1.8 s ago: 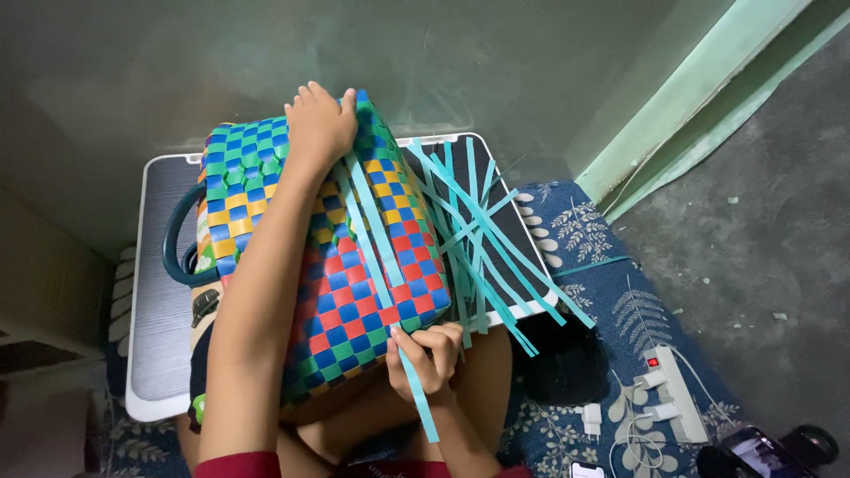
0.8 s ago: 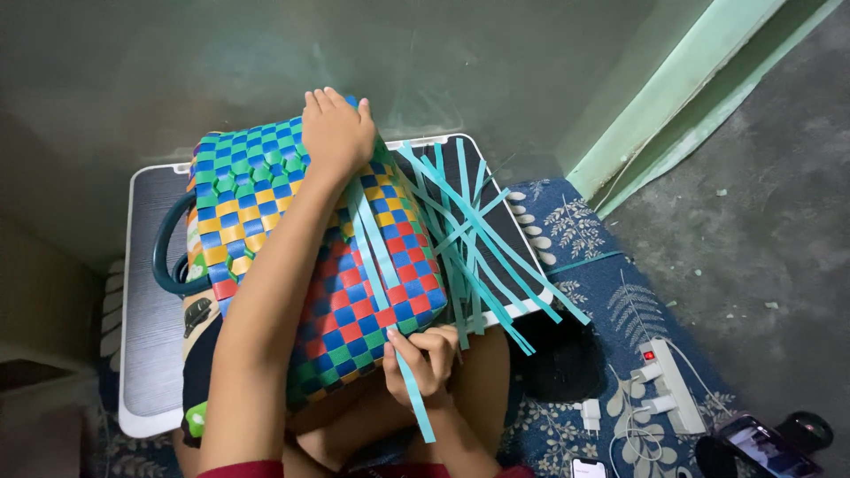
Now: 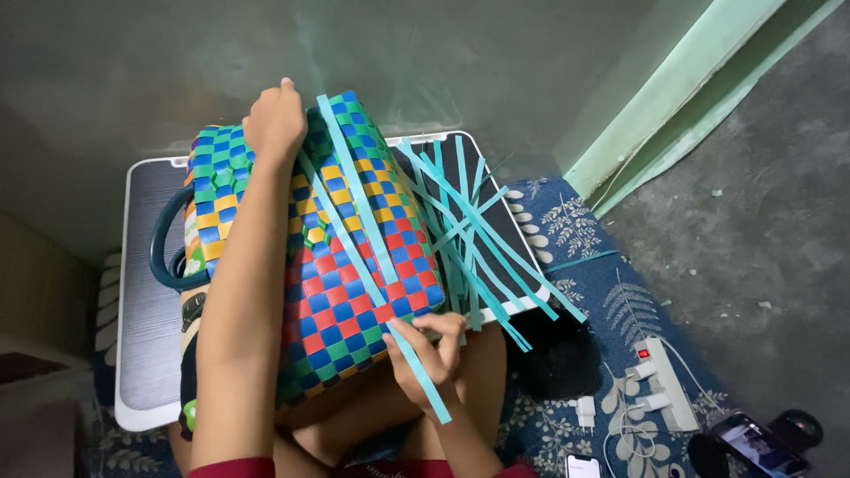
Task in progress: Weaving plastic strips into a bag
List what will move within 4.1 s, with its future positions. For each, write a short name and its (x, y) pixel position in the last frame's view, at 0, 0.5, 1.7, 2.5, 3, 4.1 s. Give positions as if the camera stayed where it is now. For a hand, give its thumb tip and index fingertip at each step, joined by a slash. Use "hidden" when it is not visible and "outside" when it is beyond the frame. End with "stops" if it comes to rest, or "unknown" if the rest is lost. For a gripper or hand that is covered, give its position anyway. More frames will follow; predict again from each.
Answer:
light blue plastic strip: (363, 268) (353, 255) (364, 243) (352, 226) (353, 220) (342, 216)
left hand: (281, 81)/(293, 105) (277, 85)/(278, 115) (312, 97)/(292, 110) (314, 106)/(295, 121) (294, 98)/(288, 114) (305, 101)/(276, 86)
right hand: (388, 330)/(394, 321) (382, 319)/(385, 319) (385, 340)/(386, 342) (387, 352)/(391, 344) (384, 355)/(392, 342) (396, 324)/(406, 316)

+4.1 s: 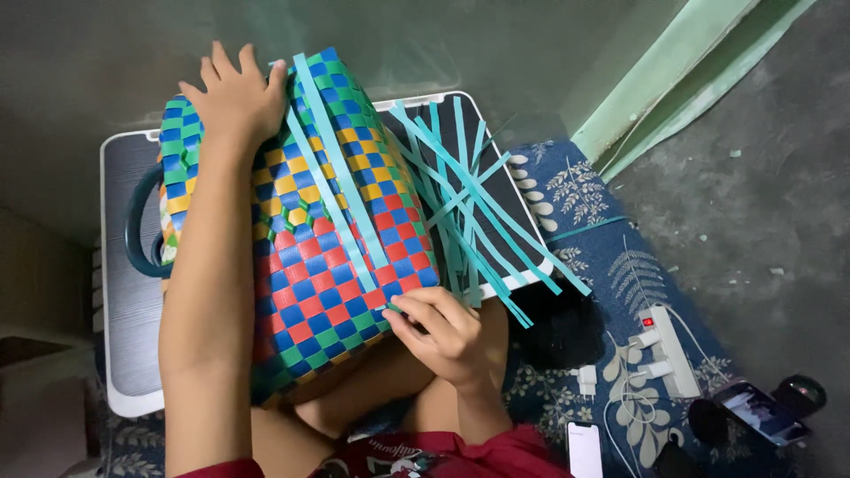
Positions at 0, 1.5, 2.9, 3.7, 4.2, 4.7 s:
left hand: (279, 62)/(246, 45) (286, 122)/(275, 58) (288, 91)/(250, 51) (289, 91)/(260, 64) (290, 90)/(261, 66) (290, 89)/(266, 70)
right hand: (386, 309)/(396, 302) (435, 299)/(442, 302) (481, 298)/(467, 278) (464, 274)/(467, 273) (494, 267)/(493, 269) (527, 284)/(523, 283)

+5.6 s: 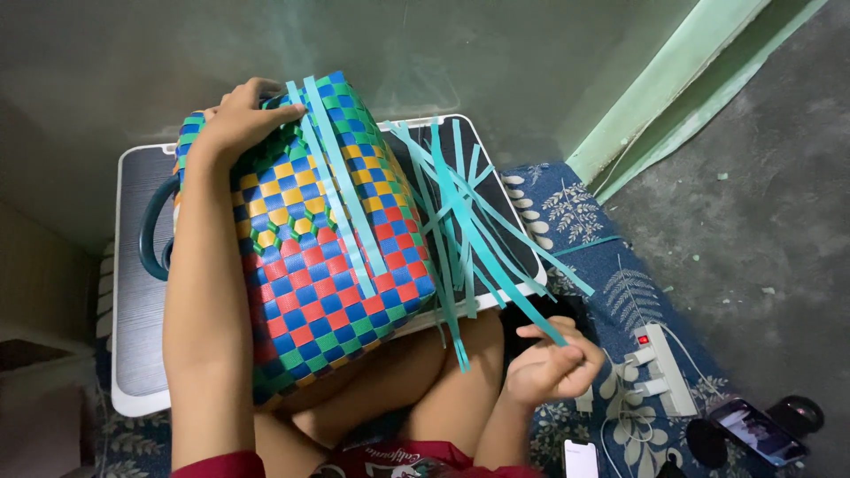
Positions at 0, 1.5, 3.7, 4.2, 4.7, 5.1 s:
turquoise plastic strip: (478, 246) (405, 244) hidden hidden (287, 214) (300, 277)
left hand: (303, 108)/(282, 93) (276, 117)/(274, 41) unknown
right hand: (577, 348)/(567, 338) (531, 387)/(522, 348) outside (356, 152)/(327, 129) (288, 245)/(297, 251) (317, 301)/(315, 306)

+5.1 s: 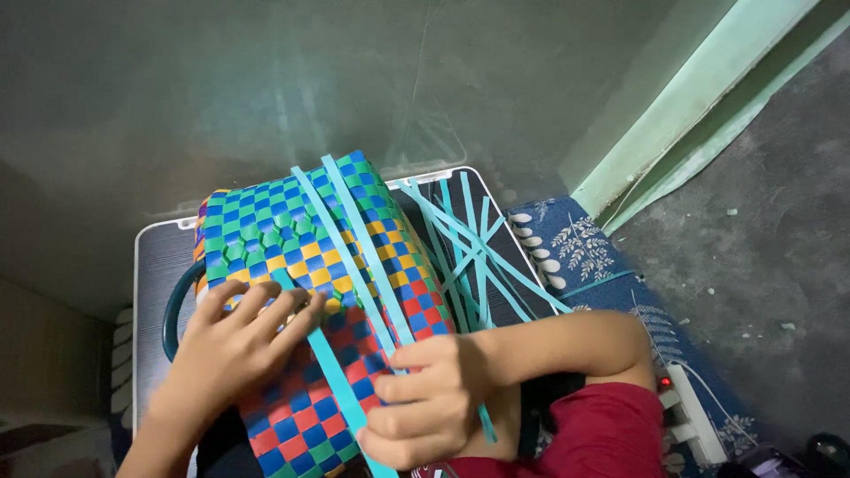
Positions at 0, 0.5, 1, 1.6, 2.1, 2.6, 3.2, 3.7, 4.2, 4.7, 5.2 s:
turquoise plastic strip: (337, 382) (330, 419) (342, 433) (341, 414) (341, 407) (352, 413) outside (563, 417) (671, 447) outside outside
left hand: (301, 308)/(313, 303) (336, 363)/(346, 347) (332, 397)/(360, 377) (339, 392)/(355, 365) (333, 380)/(356, 358) (305, 329)/(320, 308) (316, 403)/(320, 389) (299, 407)/(294, 406) (291, 462)/(267, 448) outside/(320, 420) (309, 452)/(328, 401)
right hand: (367, 430)/(364, 433) (376, 278)/(365, 260) (509, 2)/(509, 36) outside/(510, 13) outside/(492, 9) (344, 279)/(293, 247) (298, 330)/(268, 327) (481, 361)/(464, 339) (598, 353)/(589, 346) (445, 392)/(440, 375) (388, 419)/(371, 427)

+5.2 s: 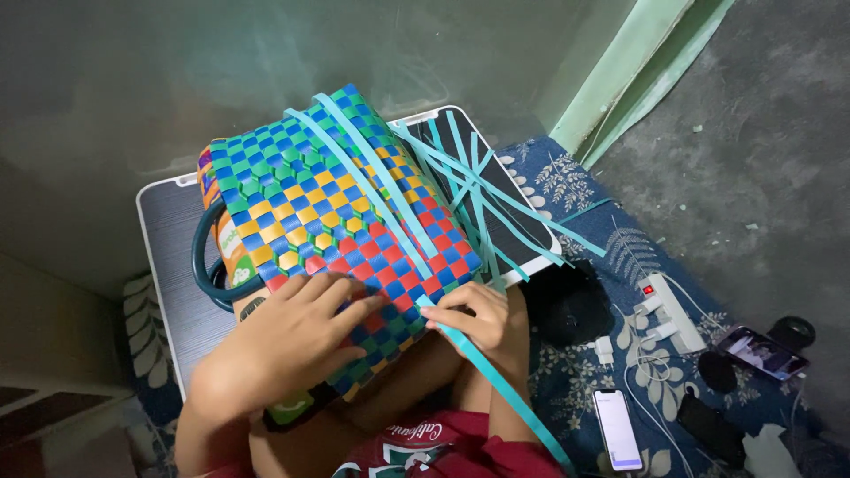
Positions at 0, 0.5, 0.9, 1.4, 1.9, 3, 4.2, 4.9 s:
turquoise plastic strip: (505, 389) (491, 409) (487, 398) (481, 400) (488, 382) (451, 345) (458, 339) (446, 327)
left hand: (361, 349)/(372, 302) (361, 308)/(357, 248) (360, 303)/(355, 253) (369, 317)/(356, 256) (364, 318)/(357, 256) (371, 318)/(354, 257) (400, 210)/(356, 227) (383, 214)/(368, 214)
right hand: (430, 306)/(419, 310) (421, 323)/(418, 316) (419, 308)/(415, 297) (414, 296)/(407, 286) (427, 306)/(412, 303) (427, 317)/(425, 308) (436, 298)/(422, 302) (428, 300)/(421, 296)

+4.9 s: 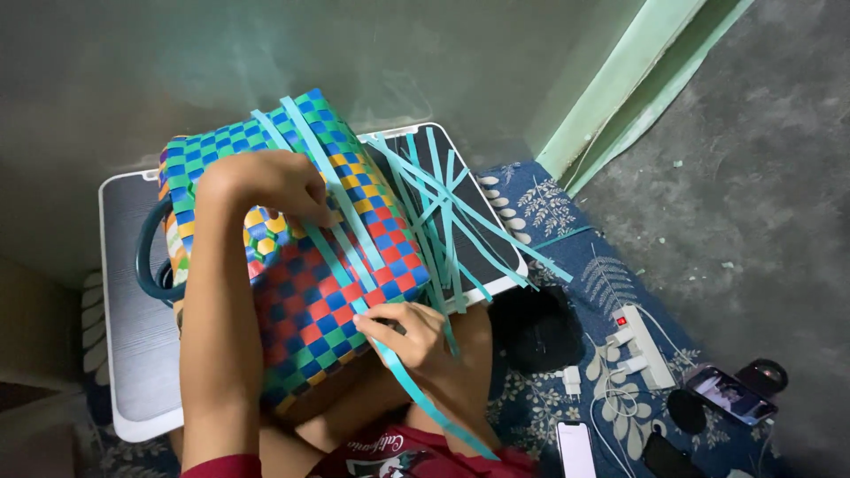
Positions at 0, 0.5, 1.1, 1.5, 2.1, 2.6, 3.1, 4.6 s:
turquoise plastic strip: (379, 343) (384, 338) (342, 278) (312, 226) (312, 212) (280, 183) (289, 179) (287, 172)
left hand: (327, 222)/(315, 221) (302, 232)/(297, 231) (225, 153)/(248, 152) (224, 101)/(222, 107) (280, 144)/(265, 118) (230, 141)/(246, 117) (256, 127)/(245, 104) (246, 104)/(239, 139)
right hand: (358, 312)/(349, 308) (361, 323)/(354, 321) (365, 341)/(365, 331) (384, 336)/(368, 321) (368, 319)/(362, 320) (355, 312)/(353, 305) (356, 310)/(357, 314) (393, 288)/(402, 267)

